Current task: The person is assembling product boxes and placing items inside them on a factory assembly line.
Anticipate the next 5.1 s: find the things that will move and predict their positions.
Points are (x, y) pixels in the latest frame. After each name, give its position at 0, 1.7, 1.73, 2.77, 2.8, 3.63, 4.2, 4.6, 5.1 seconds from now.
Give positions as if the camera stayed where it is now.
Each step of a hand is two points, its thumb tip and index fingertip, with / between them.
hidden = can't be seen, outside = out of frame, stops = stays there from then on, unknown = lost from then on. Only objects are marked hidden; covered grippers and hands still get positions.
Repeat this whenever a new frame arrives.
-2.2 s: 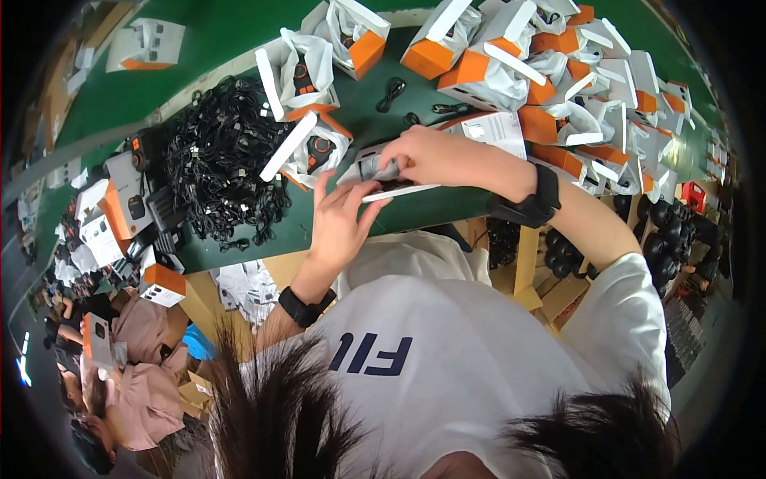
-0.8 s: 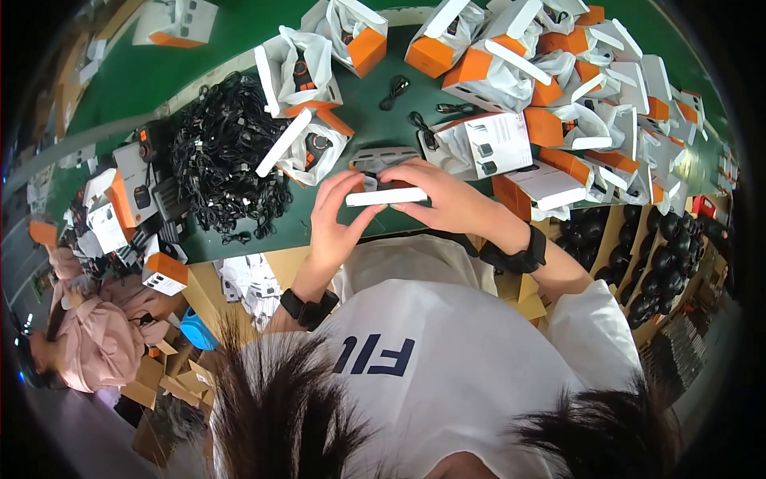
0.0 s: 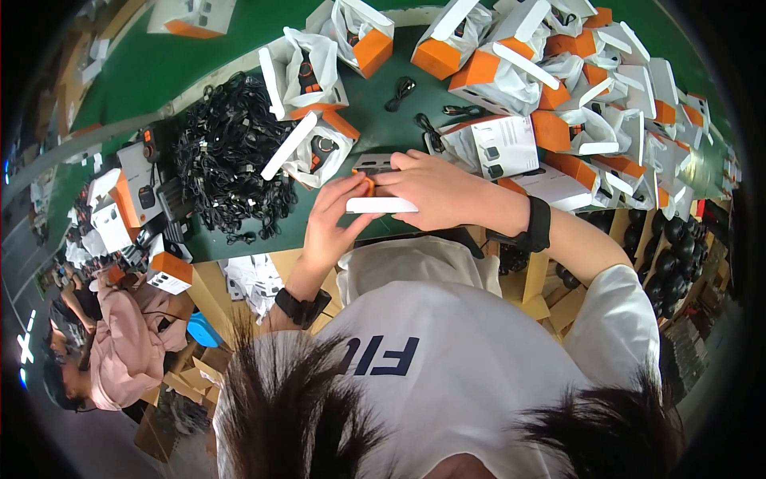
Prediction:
white and orange product box: (382, 186) (408, 202) (417, 202) outside stops
white and orange product box: (193, 16) (193, 16) (193, 16) (193, 16) outside (303, 146) (374, 200) (372, 218) (362, 207)
coiled black cable: (429, 132) (429, 132) (429, 132) hidden hidden hidden hidden (410, 166) (389, 157)
left hand: (372, 211)/(364, 182) (381, 212)/(388, 161) (385, 215)/(388, 156) outside outside (209, 132)/(207, 109) (343, 180)/(345, 165) (361, 201)/(355, 199) (375, 192)/(372, 185)
right hand: (404, 213)/(385, 197) (415, 227)/(420, 164) (428, 226)/(437, 160) (555, 237)/(569, 207) (558, 241)/(573, 210) (431, 146)/(435, 116) (412, 123)/(411, 119) (420, 194)/(411, 170) (405, 160)/(391, 145)

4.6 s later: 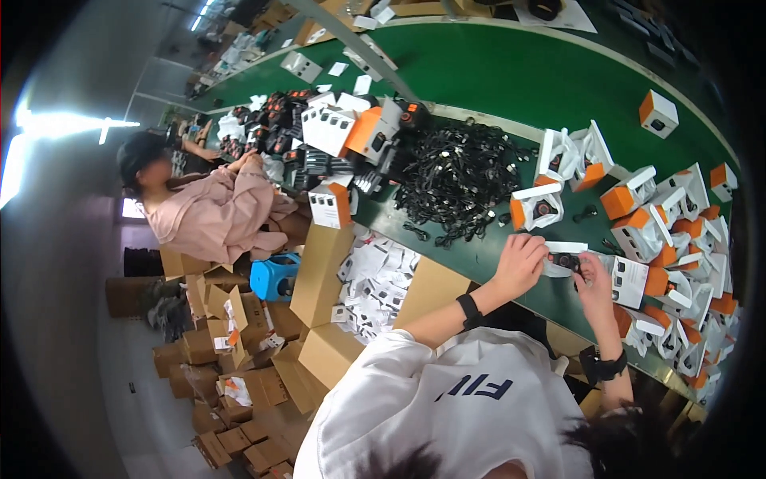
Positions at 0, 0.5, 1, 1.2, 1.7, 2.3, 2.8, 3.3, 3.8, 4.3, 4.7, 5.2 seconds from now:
white and orange product box: (563, 260) (556, 252) (548, 239) (554, 242) (555, 243) (558, 241) (561, 244) (562, 254) (567, 259) (555, 249) (571, 261) (581, 69)
coiled black cable: (571, 262) (558, 253) (544, 243) (547, 245) (555, 252) hidden hidden hidden hidden hidden hidden hidden
left hand: (541, 259)/(544, 252) (541, 265)/(542, 260) (538, 254)/(539, 252) (541, 260)/(540, 258) (542, 257)/(541, 247) (554, 257)/(555, 243) (553, 263)/(557, 246) (550, 264)/(546, 237) (554, 278)/(563, 256) (545, 270)/(556, 250) (549, 271)/(562, 241) (572, 77)/(573, 50)
right hand: (570, 281)/(574, 262) (570, 257)/(568, 242) (551, 245)/(544, 238) (557, 257)/(548, 252) (559, 255)/(552, 247) (566, 255)/(564, 243) (567, 263)/(569, 252) (568, 260)/(583, 228) (573, 277)/(573, 260) (563, 267)/(562, 253) (600, 284)/(601, 268) (608, 323)/(613, 307)

